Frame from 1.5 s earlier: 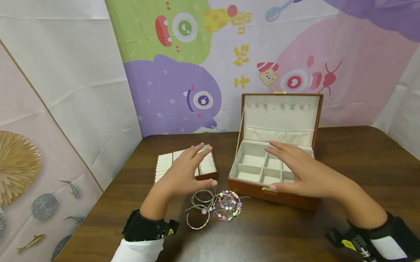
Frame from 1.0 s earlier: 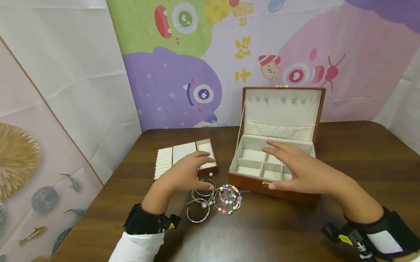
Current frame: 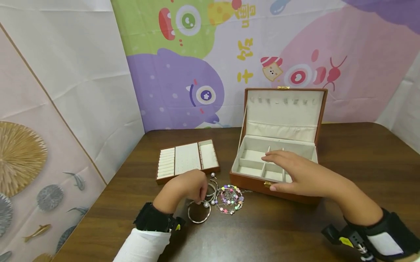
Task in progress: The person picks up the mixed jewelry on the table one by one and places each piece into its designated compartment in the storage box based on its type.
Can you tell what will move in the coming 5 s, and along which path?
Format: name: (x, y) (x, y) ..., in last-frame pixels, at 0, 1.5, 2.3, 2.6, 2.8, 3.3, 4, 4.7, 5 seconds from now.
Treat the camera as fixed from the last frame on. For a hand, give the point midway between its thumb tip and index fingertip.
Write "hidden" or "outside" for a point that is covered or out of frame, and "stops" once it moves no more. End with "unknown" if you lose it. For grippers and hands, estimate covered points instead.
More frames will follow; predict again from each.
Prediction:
silver bangle with pearl ends: (207, 196) (238, 164) (246, 162) (246, 162) (250, 156) (262, 137) (254, 134) (253, 153) (253, 155)
left hand: (198, 197) (223, 160) (230, 161) (232, 161) (231, 160) (230, 158) (232, 163) stops
right hand: (261, 171) (256, 163) (251, 162) (253, 159) (255, 155) (267, 134) (254, 129) (253, 143) (252, 143)

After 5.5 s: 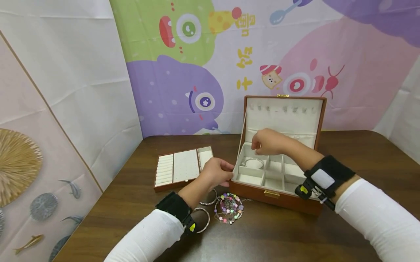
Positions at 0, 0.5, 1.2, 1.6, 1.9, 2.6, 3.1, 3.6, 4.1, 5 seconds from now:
closed silver bangle: (199, 220) (199, 220) (199, 220) (199, 220) (199, 220) (200, 217) (232, 183) (251, 164) (261, 154) (291, 152)
left hand: (232, 171) (232, 171) (217, 182) (201, 196) (194, 206) (193, 199) (218, 174) (234, 162) (246, 147) (279, 142)
right hand: (251, 151) (253, 166) (257, 192) (259, 193) (258, 194) (260, 189) (253, 183) (256, 169) (265, 158) (311, 144)

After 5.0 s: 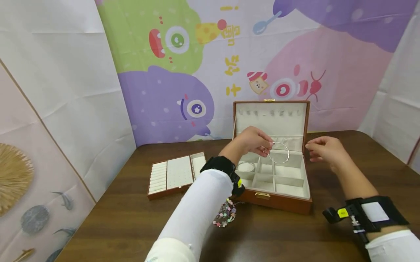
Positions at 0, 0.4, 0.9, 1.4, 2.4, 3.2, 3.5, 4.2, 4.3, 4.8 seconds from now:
closed silver bangle: (279, 153) (290, 161) (286, 170) (291, 170) stops
open silver bangle: (200, 201) (200, 201) (200, 201) (200, 201) (200, 201) (200, 201) (200, 201) (198, 201) (197, 202) (192, 197)
left hand: (268, 145) (279, 152) (274, 162) (282, 161) (278, 147) (205, 181) (200, 179) (193, 175) (193, 175) (192, 172)
right hand: (298, 145) (297, 157) (296, 157) (296, 157) (296, 159) (257, 173) (230, 182) (200, 205) (199, 205) (195, 203)

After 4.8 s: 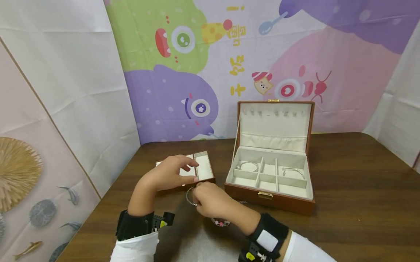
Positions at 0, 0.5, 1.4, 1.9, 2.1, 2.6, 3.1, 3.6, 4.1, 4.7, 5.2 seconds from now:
open silver bangle: (196, 196) (214, 174) (228, 162) (234, 162) (236, 161) (252, 147) (245, 172) (245, 177) (242, 181) stops
left hand: (196, 171) (200, 154) (215, 162) (220, 163) (221, 162) (225, 165) (228, 168) stops
right hand: (199, 202) (216, 182) (235, 156) (239, 156) (241, 154) (252, 139) (242, 162) (239, 172) (237, 172) (244, 168) (243, 178)

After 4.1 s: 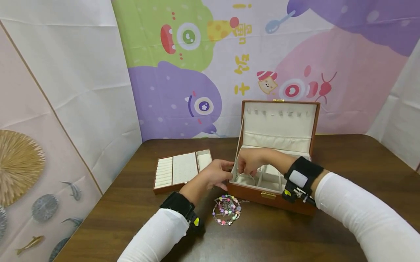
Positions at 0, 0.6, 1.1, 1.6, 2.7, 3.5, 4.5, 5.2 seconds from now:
colorful beaded necklace: (226, 210) (226, 210) (226, 210) (226, 210) (227, 209) (226, 196) (231, 188) (238, 192)
left hand: (231, 168) (231, 169) (231, 169) (230, 171) (221, 190) (230, 165) (224, 152) (232, 160)
right hand: (240, 171) (248, 167) (247, 177) (248, 189) (251, 189) (244, 186) (239, 194) (249, 192)

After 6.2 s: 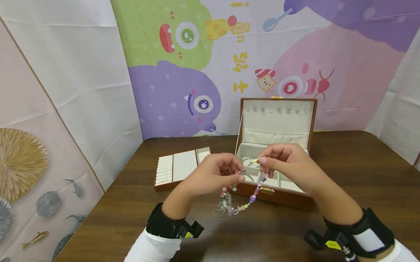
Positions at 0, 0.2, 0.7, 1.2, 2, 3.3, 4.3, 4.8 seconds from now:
colorful beaded necklace: (245, 186) (246, 184) (229, 186) (247, 193) (277, 164) (293, 130) (292, 130) (290, 134)
left hand: (240, 173) (236, 168) (236, 160) (241, 169) (231, 164) (230, 170) stops
right hand: (254, 162) (257, 160) (244, 161) (243, 173) (264, 137) (289, 107) (295, 114) (283, 140)

